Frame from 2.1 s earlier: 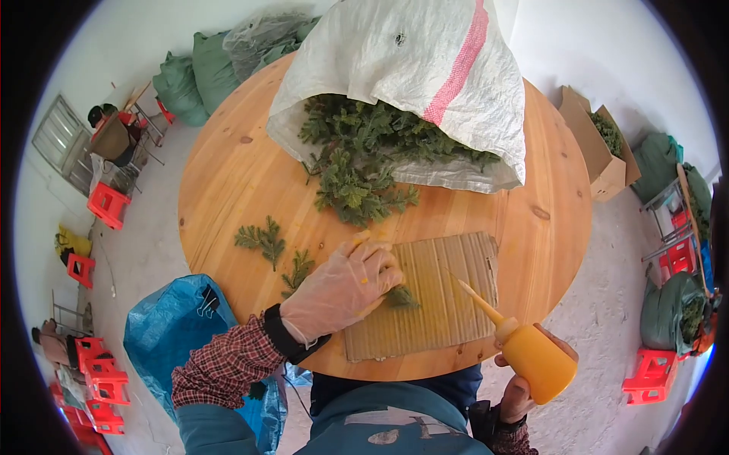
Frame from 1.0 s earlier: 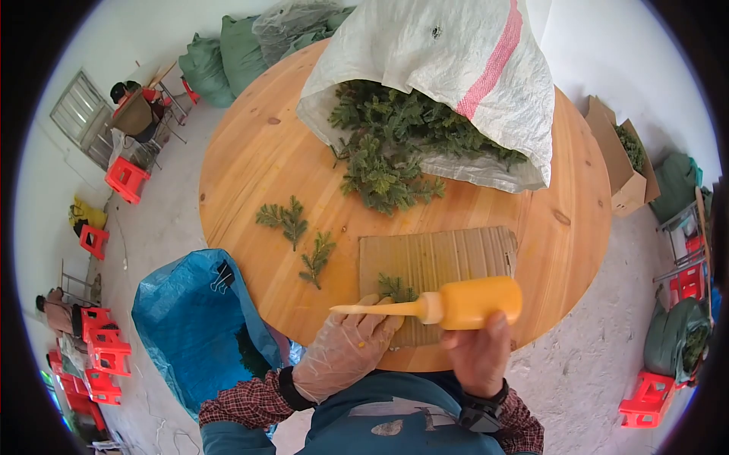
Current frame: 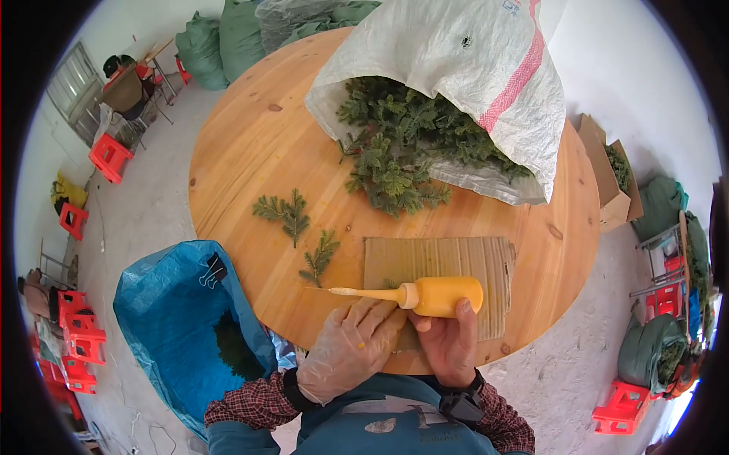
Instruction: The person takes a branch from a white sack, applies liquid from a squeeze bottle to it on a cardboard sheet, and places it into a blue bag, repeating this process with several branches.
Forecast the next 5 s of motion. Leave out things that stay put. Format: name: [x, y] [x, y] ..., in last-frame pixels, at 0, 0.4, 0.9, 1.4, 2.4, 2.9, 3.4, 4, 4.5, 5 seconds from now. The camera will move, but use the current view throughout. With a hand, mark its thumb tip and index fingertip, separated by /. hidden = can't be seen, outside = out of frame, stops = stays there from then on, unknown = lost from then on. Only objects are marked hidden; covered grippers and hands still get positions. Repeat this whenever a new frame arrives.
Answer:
yellow squeeze bottle: [441, 297] [442, 284] [446, 277] [502, 309] [492, 367] [503, 384] [531, 380] [525, 320] [521, 319] [528, 320]
green fir sprig: [393, 286] [398, 288] [403, 291] [413, 300] [414, 299] [414, 298] [420, 303] [293, 211] hidden hidden
green fir sprig: hidden hidden hidden hidden hidden hidden hidden hidden [383, 180] [401, 217]
left hand: [390, 339]/[400, 315] [389, 334]/[399, 311] [400, 314]/[393, 290] [401, 314]/[394, 276] unknown
right hand: [472, 300]/[440, 284] [472, 289]/[437, 273] [473, 279]/[444, 265] [521, 324]/[501, 297] [461, 394]/[509, 346] [472, 409]/[521, 365] [526, 402]/[541, 356] [542, 331]/[524, 309] [534, 331]/[520, 308] [543, 331]/[525, 309]

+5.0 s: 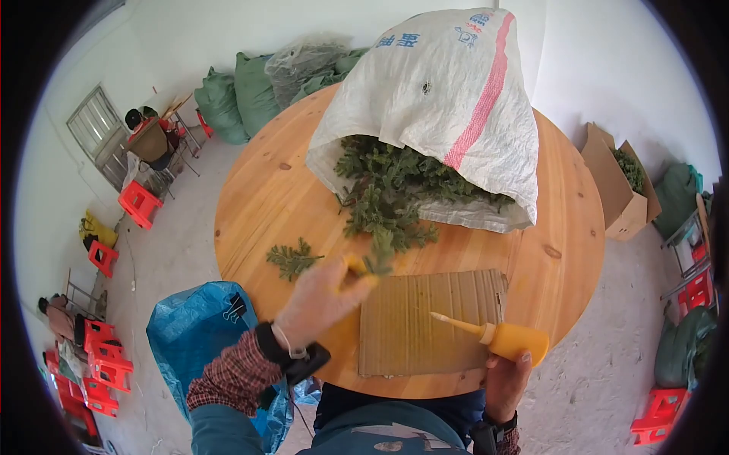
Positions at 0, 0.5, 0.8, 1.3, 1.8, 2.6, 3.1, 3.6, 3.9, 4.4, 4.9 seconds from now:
yellow squeeze bottle: [515, 342] [514, 342] [512, 344] [499, 354] [470, 377] [460, 387] [482, 399] [525, 374] [524, 368] [530, 366] [548, 369]
green fir sprig: [379, 257] [383, 308] [389, 316] [388, 320] [388, 318] [391, 318] [392, 320] [361, 311] hidden hidden hidden
green fir sprig: hidden hidden hidden hidden hidden hidden hidden hidden hidden [355, 237] [401, 281]
left hand: [371, 282]/[359, 270] [357, 321]/[351, 301] [381, 342]/[380, 322] [381, 330]/[374, 299] [381, 333]/[371, 303] [379, 334]/[371, 301] [379, 331]/[372, 301] [341, 319]/[343, 302] [310, 263]/[299, 252] [338, 254]/[326, 248] [366, 278]/[374, 261]
right hand: [530, 352]/[513, 332] [529, 350]/[513, 331] [524, 352]/[513, 331] [500, 371]/[503, 342] [441, 405]/[491, 351] [428, 410]/[475, 367] [450, 424]/[498, 380] [522, 394]/[534, 355] [524, 383]/[532, 351] [532, 380]/[537, 352] [551, 382]/[556, 356]

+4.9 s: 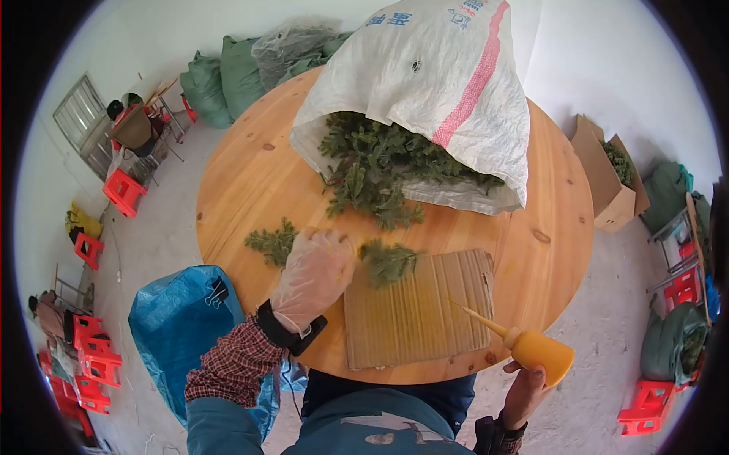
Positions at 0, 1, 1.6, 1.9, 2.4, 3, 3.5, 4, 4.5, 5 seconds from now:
yellow squeeze bottle: [540, 355] [530, 364] [499, 366] [509, 365] [508, 368] [479, 369] [487, 383] [501, 388] stops
green fir sprig: [387, 262] [400, 313] [403, 315] stops
left hand: [350, 257]/[359, 240] [366, 309]/[382, 280] [377, 342]/[393, 318] [381, 331]/[389, 307] [393, 321]/[392, 297] [392, 322]/[386, 291] [393, 323]/[387, 292] unknown
right hand: [543, 368]/[546, 341] [537, 382]/[535, 344] [491, 387]/[511, 347] [502, 388]/[518, 346] [499, 389]/[516, 350] [455, 395]/[498, 346] [453, 406]/[507, 362] [481, 415]/[520, 366] [479, 414]/[515, 363] [485, 404]/[521, 362]

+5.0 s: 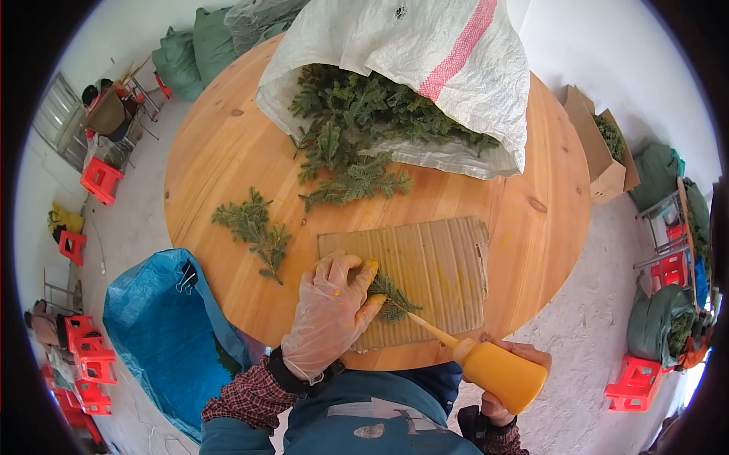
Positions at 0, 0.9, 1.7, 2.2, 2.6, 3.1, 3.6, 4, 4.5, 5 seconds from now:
yellow squeeze bottle: [501, 375] [537, 343] [525, 295] [526, 294] [526, 297] [521, 303] [488, 354] [461, 360] [461, 379] [472, 398]
green fir sprig: [390, 298] [389, 297] [247, 181] [254, 156] stops
green fir sprig: hidden hidden hidden [322, 172] [374, 255] [358, 290] [363, 300] stops
left hand: [376, 304]/[370, 270] [365, 302]/[361, 261] [261, 209]/[258, 180] [307, 200]/[306, 188] [364, 272]/[367, 262] [340, 302]/[322, 269] [352, 315]/[348, 274] stops
right hand: [485, 399]/[521, 349] [549, 364]/[536, 327] [547, 310]/[531, 282] [547, 310]/[531, 283] [548, 309]/[529, 287] [536, 317]/[521, 291] [482, 380]/[499, 325] [425, 387]/[485, 334] [429, 413]/[483, 349] [433, 423]/[497, 373]

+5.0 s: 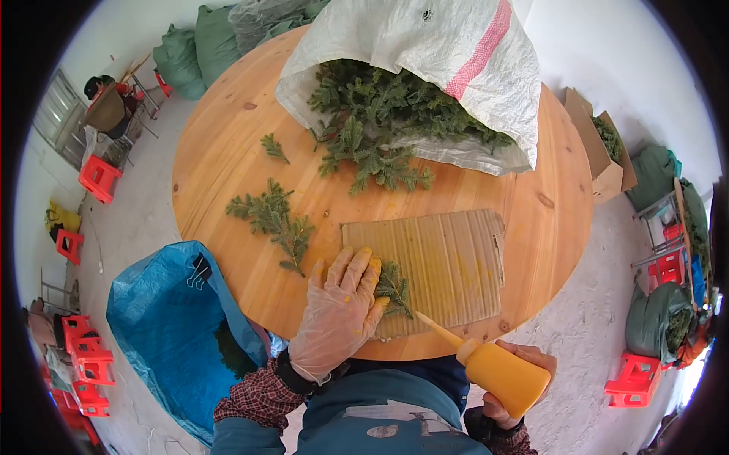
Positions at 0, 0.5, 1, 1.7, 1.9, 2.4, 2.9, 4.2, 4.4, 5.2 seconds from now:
yellow squeeze bottle: [503, 378] [547, 337] [529, 290] [527, 291] [532, 294] [532, 298] [525, 306] [479, 353] [485, 361] [510, 378]
green fir sprig: hidden hidden hidden [314, 133] [350, 167] [401, 285] [397, 292] [392, 282] stops
left hand: [380, 304]/[372, 266] [375, 303]/[392, 265] [267, 195]/[267, 167] [300, 132]/[298, 129] [328, 172]/[329, 172] [375, 281]/[382, 249] [379, 316]/[387, 296] [388, 302]/[379, 251] [389, 302]/[378, 251] unknown
right hand: [469, 404]/[524, 353] [556, 359]/[543, 322] [547, 300]/[530, 276] [540, 302]/[526, 278] [545, 306]/[532, 281] [546, 311]/[533, 284] [536, 325]/[526, 292] [449, 383]/[498, 327] [449, 387]/[503, 338] [486, 407]/[530, 351]

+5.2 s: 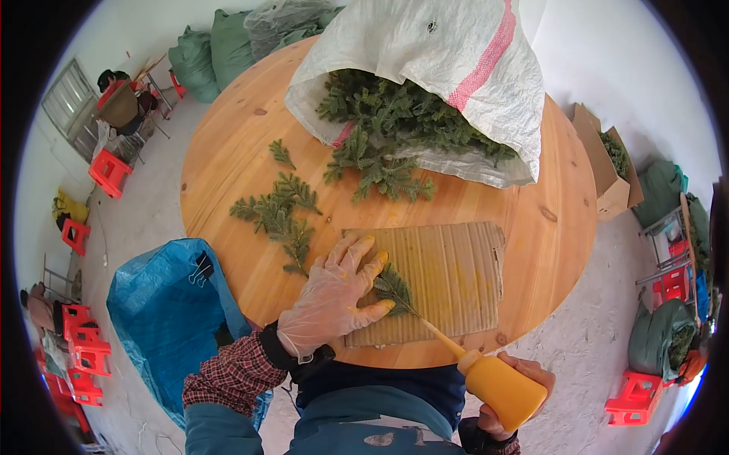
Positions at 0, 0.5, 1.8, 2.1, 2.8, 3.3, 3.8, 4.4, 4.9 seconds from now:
yellow squeeze bottle: [503, 390] [478, 361] [527, 301] [528, 301] [549, 324] [522, 361] [492, 372] stops
green fir sprig: hidden hidden hidden [344, 160] [404, 290] [411, 295] [412, 290] [416, 286] [416, 285]
right hand: [476, 418]/[525, 363] [444, 391]/[499, 338] [542, 314]/[529, 289] [542, 314]/[530, 288] [563, 348]/[554, 313] [524, 383]/[530, 337] [449, 398]/[514, 350] stops

